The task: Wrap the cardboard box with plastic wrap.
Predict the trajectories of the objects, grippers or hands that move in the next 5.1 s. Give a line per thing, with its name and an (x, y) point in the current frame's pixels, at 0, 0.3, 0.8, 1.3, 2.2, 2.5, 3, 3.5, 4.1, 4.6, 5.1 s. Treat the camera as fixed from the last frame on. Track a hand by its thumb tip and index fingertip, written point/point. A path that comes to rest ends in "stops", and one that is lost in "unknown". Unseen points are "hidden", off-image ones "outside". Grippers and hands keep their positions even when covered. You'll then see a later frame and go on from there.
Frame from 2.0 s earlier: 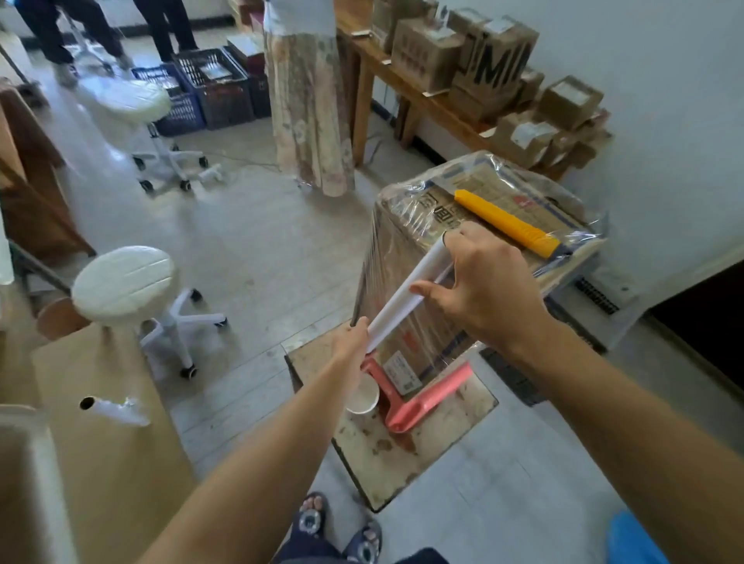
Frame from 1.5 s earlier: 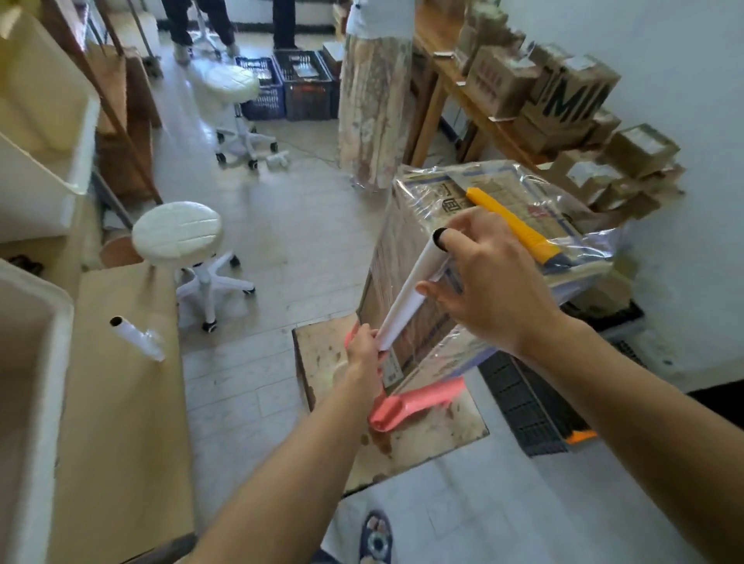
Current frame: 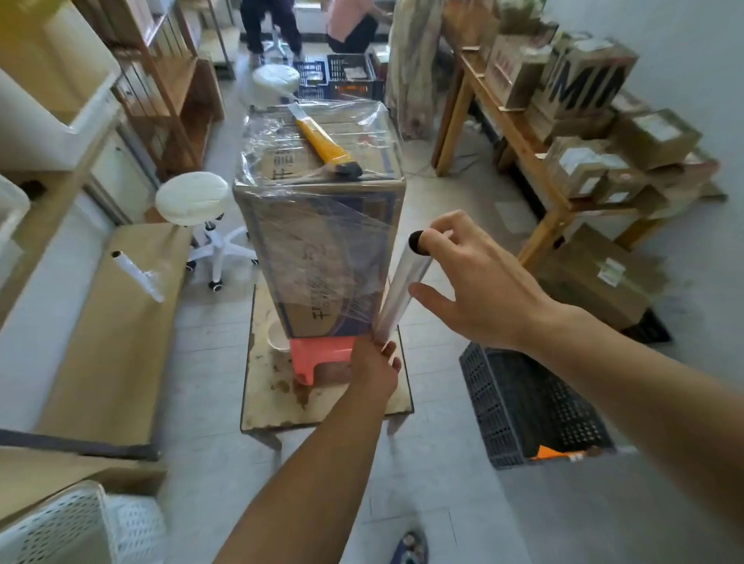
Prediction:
roll of clear plastic wrap: (399, 287) (433, 285) (423, 236) (412, 195) (331, 179) (310, 181) (274, 190) (231, 221) (220, 254) (244, 308) (283, 347)
left hand: (374, 336)/(385, 329) (403, 336)/(407, 327) (411, 295)/(410, 283) (415, 251)/(411, 249) (360, 220)/(347, 219) (336, 219)/(327, 218) (298, 224)/(291, 226) (257, 248)/(255, 254) (239, 282)/(233, 278) (249, 327)/(253, 323) (260, 356)/(279, 364)
right hand: (409, 288)/(414, 245) (457, 275)/(460, 235) (459, 215)/(439, 185) (444, 159)/(421, 147) (346, 124)/(322, 128) (317, 120)/(299, 129) (271, 129)/(260, 138) (207, 156)/(209, 165) (181, 204)/(196, 217) (195, 267)/(223, 272) (242, 330)/(276, 324)

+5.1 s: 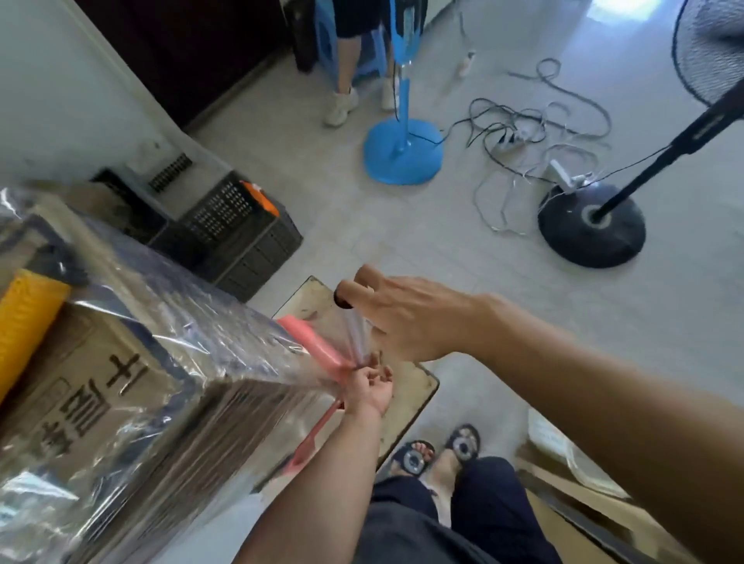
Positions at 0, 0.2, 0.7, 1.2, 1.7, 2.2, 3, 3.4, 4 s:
roll of clear plastic wrap: (355, 331) (339, 317) (309, 290) (263, 277) (197, 281) (153, 310) (94, 434) (81, 496) outside
left hand: (379, 382)/(370, 364) (372, 365)/(352, 351) (355, 314)/(334, 311) (320, 290)/(300, 290) (256, 290)/(246, 291) (203, 311)/(196, 319) (156, 383)/(161, 404) (127, 442)/(171, 464) (169, 524)/(213, 521)
right hand: (377, 316)/(343, 298) (358, 288)/(316, 279) (321, 238)/(271, 252) (256, 224)/(214, 251) (154, 220)/(133, 248) (76, 260)/(79, 295) outside outside outside

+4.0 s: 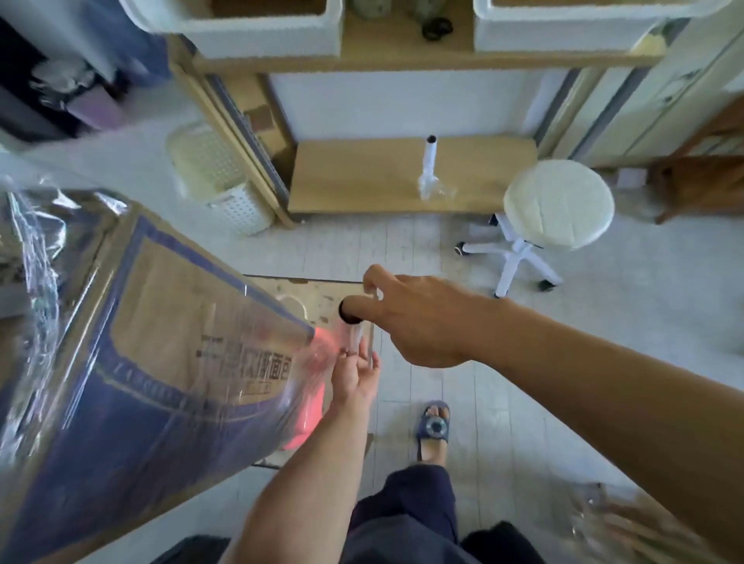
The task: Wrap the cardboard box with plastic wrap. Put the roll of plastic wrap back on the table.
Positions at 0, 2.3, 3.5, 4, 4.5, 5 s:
roll of clear plastic wrap: (352, 331) (159, 265) (65, 380) (17, 463) (6, 515) outside
left hand: (370, 369)/(357, 342) (204, 281)/(198, 285) (107, 352)/(113, 378) (82, 407)/(86, 429) (85, 442)/(85, 452) (53, 390)/(70, 402)
right hand: (398, 317)/(346, 306) (86, 189)/(67, 226) outside outside outside outside

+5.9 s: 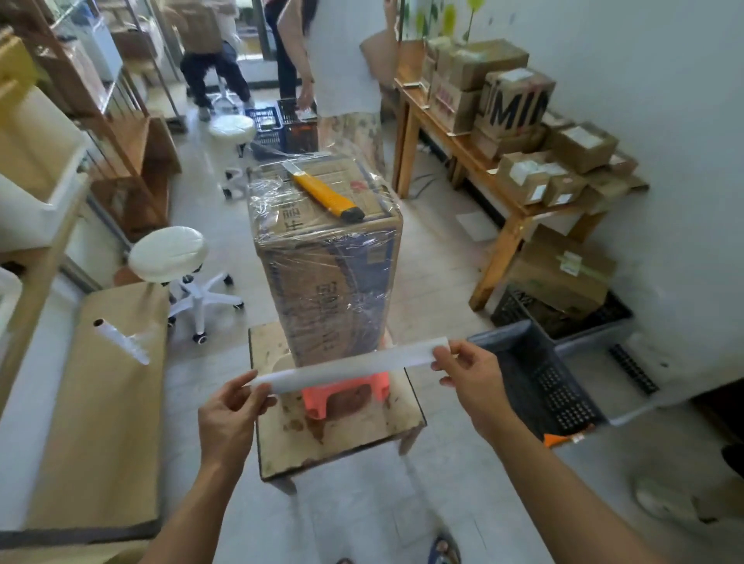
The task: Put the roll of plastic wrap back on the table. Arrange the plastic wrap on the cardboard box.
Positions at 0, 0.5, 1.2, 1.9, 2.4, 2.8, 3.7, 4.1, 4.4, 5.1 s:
roll of clear plastic wrap: (351, 366) (283, 373) (267, 386) (261, 381) (274, 380) stops
left hand: (264, 386)/(255, 371) (295, 383)/(292, 367) (271, 393)/(269, 391) (281, 393)/(261, 382) (287, 414)/(253, 399) (305, 412)/(277, 400) (377, 303)/(384, 323) (387, 312)/(395, 303) (372, 317)/(388, 301) (352, 304)/(370, 295)
right hand: (436, 348)/(433, 352) (286, 359)/(298, 334) (358, 417)/(352, 399) (360, 400)/(357, 385) (359, 405)/(356, 390) (377, 358)/(380, 344) (389, 324)/(394, 327) (387, 316)/(364, 328) (403, 337)/(388, 345) (392, 283)/(364, 290)

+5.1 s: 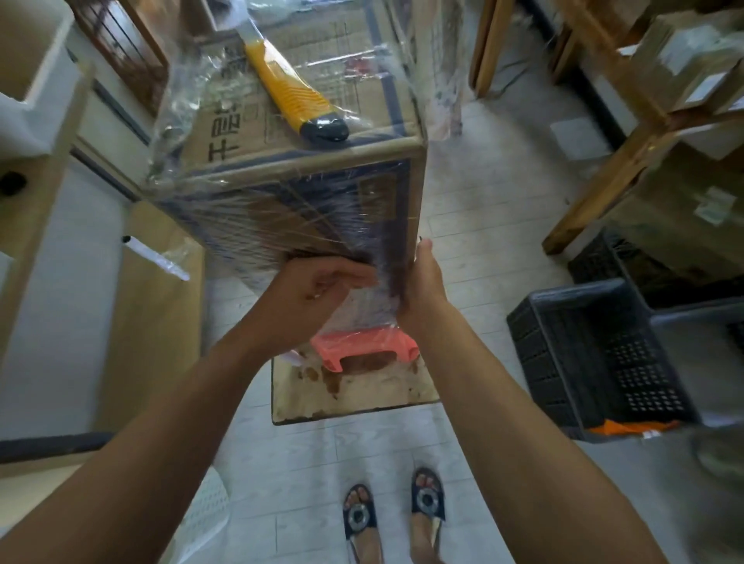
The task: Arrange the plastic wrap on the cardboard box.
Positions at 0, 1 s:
left hand: (346, 282)/(374, 271) (169, 218)/(215, 194)
right hand: (425, 240)/(384, 245) (437, 208)/(411, 202)

